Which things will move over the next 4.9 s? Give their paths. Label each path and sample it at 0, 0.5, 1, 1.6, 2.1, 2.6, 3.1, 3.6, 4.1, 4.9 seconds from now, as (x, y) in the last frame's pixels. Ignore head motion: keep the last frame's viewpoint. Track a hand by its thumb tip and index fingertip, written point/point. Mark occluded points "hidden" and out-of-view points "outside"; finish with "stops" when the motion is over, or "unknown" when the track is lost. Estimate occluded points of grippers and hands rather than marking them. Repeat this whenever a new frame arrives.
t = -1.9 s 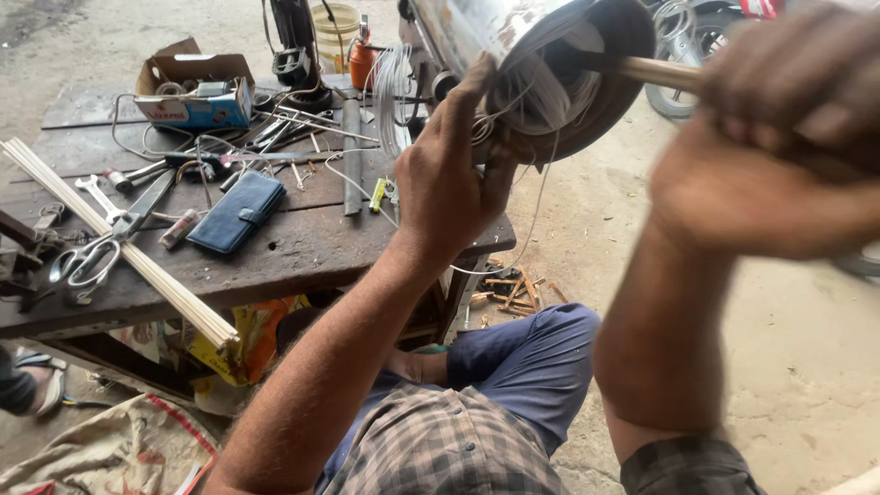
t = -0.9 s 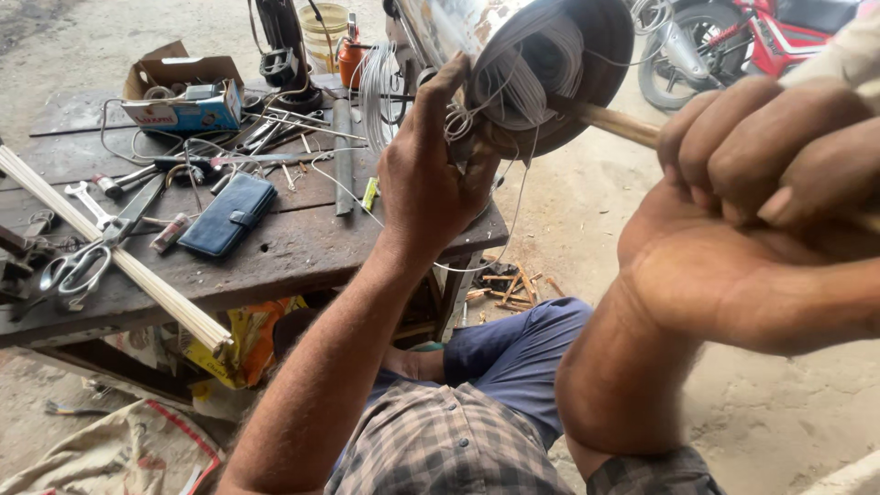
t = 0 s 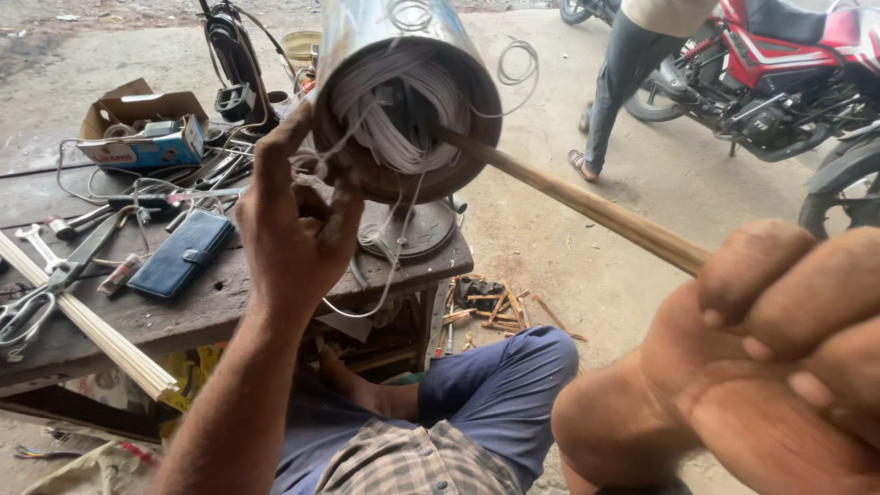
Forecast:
hammer with long wooden handle: (674, 250) (640, 221) (621, 204) (595, 133) (563, 81) (596, 79) (603, 20) outside outside (694, 178)
left hand: (348, 172)/(303, 110) (405, 127)/(301, 53) (367, 112)/(302, 48) (372, 175)/(299, 67) (365, 171)/(301, 77) (376, 171)/(304, 75) (378, 179)/(310, 86) (391, 167)/(299, 66) (379, 134)/(321, 26) (371, 170)/(302, 22)
right hand: outside/(831, 404) outside/(703, 256) outside/(761, 280) outside/(672, 145) outside/(665, 73) outside/(630, 71) outside/(599, 18) outside outside outside/(853, 194)

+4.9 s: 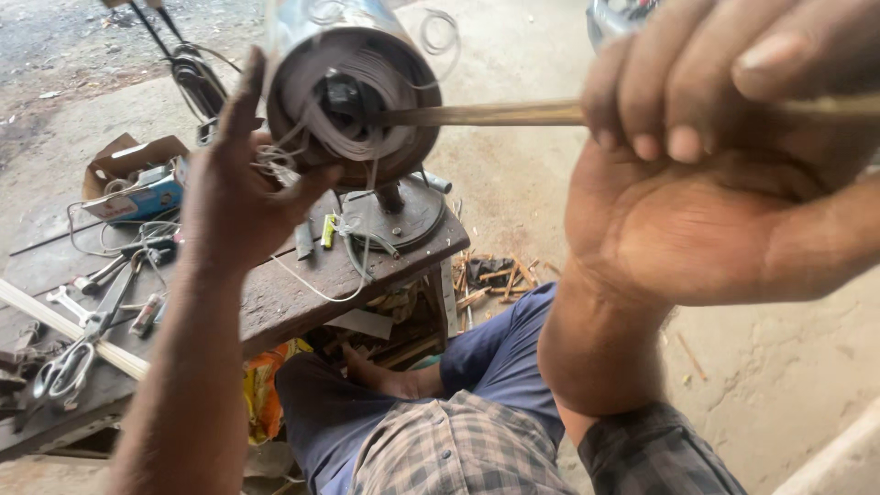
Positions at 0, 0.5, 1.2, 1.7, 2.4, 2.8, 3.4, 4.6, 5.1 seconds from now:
hammer with long wooden handle: (605, 113) (485, 141) (472, 195) (450, 226) (411, 187) (429, 125) (436, 167) (504, 228) (549, 229)
left hand: (341, 166)/(247, 40) (362, 171)/(267, 64) (351, 172)/(252, 63) (348, 173)/(255, 69) (364, 169)/(272, 82) (359, 170)/(277, 80) (354, 168)/(273, 86) (353, 185)/(274, 109) (377, 231)/(357, 240)
right hand: outside/(723, 99) (698, 278)/(510, 149) (576, 310)/(448, 179) (500, 343)/(431, 208) (406, 166)/(363, 105) (420, 65)/(375, 64) (426, 105)/(375, 99) (588, 130)/(429, 179) (610, 193)/(465, 149)

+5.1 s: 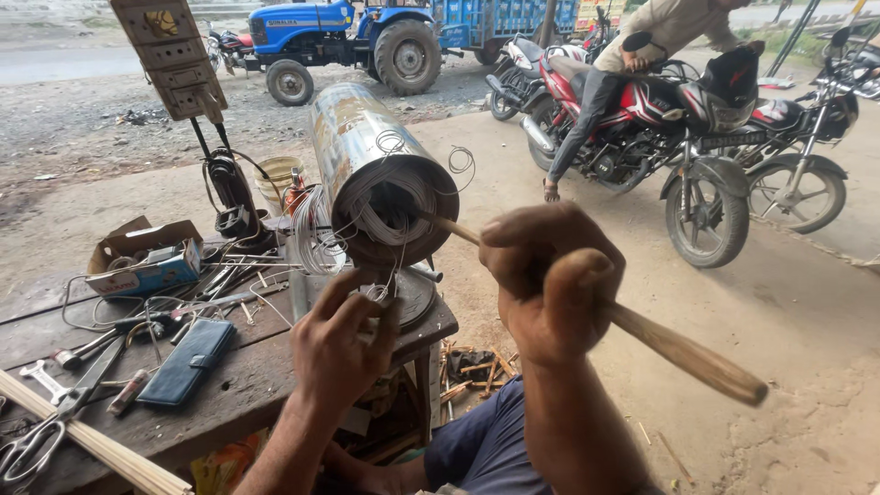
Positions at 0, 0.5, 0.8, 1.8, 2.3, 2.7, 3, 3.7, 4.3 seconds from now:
hammer with long wooden handle: (564, 286) (590, 205) (589, 245) (511, 269) (512, 247) (452, 220) (454, 230) (509, 280) (487, 309)
left hand: (399, 306)/(378, 314) (446, 313)/(426, 274) (442, 314)/(411, 287) (453, 299)/(416, 287) (453, 302)/(414, 296) (444, 303)/(419, 285) (444, 302)/(417, 285) (442, 316)/(420, 275) (439, 325)/(418, 279)
right hand: (604, 259)/(500, 234) (656, 147)/(530, 180) (668, 205)/(539, 210) (556, 217)/(506, 235) (542, 187)/(494, 226) (451, 164)/(423, 194) (447, 185)/(423, 211) (534, 253)/(473, 246) (513, 279)/(453, 269)

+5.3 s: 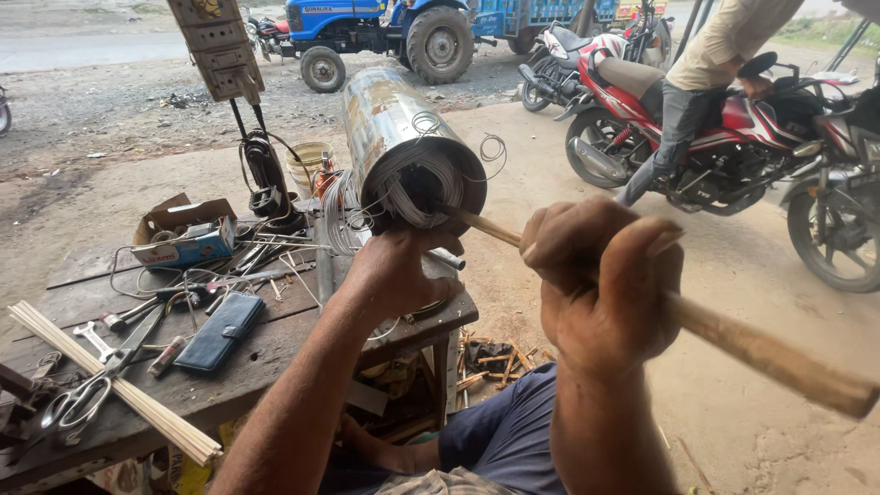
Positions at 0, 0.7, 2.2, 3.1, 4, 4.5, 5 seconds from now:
hammer with long wooden handle: (605, 282) (609, 324) (582, 218) (565, 229) (529, 243) (519, 288) (491, 247)
left hand: (453, 291)/(452, 254) (456, 290)/(430, 275) (453, 297)/(430, 276) (472, 294)/(433, 273) (467, 287)/(436, 263) (468, 287)/(435, 268) (460, 284)/(436, 256)
right hand: (671, 226)/(551, 255) (716, 342)/(605, 320) (624, 156)/(532, 183) (615, 160)/(534, 190) (565, 190)/(513, 212) (571, 252)/(517, 265) (500, 182)/(464, 213)

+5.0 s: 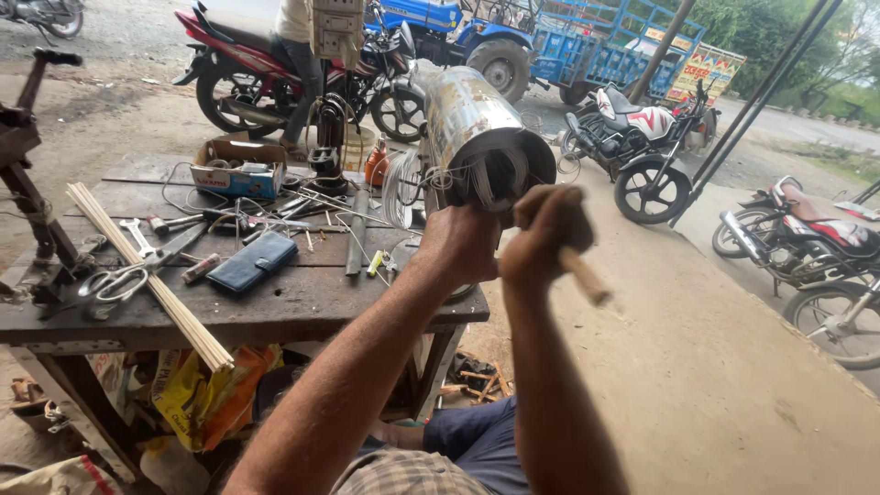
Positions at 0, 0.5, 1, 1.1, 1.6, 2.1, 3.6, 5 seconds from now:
hammer with long wooden handle: (553, 237) (579, 287) (542, 237) (534, 220) (581, 256) (583, 237) (530, 184) (611, 233)
left hand: (498, 274)/(483, 244) (507, 277)/(487, 248) (478, 277)/(473, 263) (488, 278)/(479, 257) (502, 279)/(478, 259) (503, 279)/(482, 252) (493, 276)/(484, 249) (500, 272)/(485, 224)
right hand: (581, 182)/(535, 204) (610, 276)/(569, 271) (558, 192)/(520, 207) (543, 179)/(510, 197) (619, 233)/(563, 239) (625, 190)/(572, 211) (549, 133)/(513, 168) (641, 197)/(596, 223)

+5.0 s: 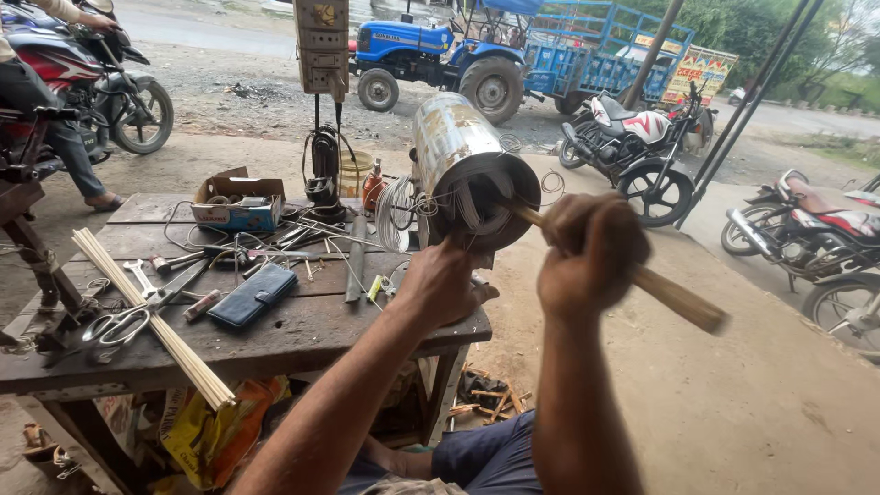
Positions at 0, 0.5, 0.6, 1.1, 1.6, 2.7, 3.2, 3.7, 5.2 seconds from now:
hammer with long wooden handle: (594, 252) (608, 284) (619, 282) (595, 267) (613, 246) (599, 260) (619, 266) (616, 277) (556, 237)
left hand: (494, 293)/(475, 246) (474, 303)/(463, 283) (473, 300)/(458, 286) (480, 312)/(469, 280) (472, 308)/(481, 273) (469, 302)/(467, 275) (465, 299)/(468, 272) (465, 301)/(469, 273) (467, 295)/(473, 256)
right hand: (619, 214)/(579, 241) (646, 245)/(581, 261) (665, 257)/(595, 268) (630, 237)/(571, 251) (651, 195)/(583, 224) (649, 216)/(581, 250) (668, 231)/(595, 253) (686, 246)/(601, 257) (577, 186)/(533, 215)

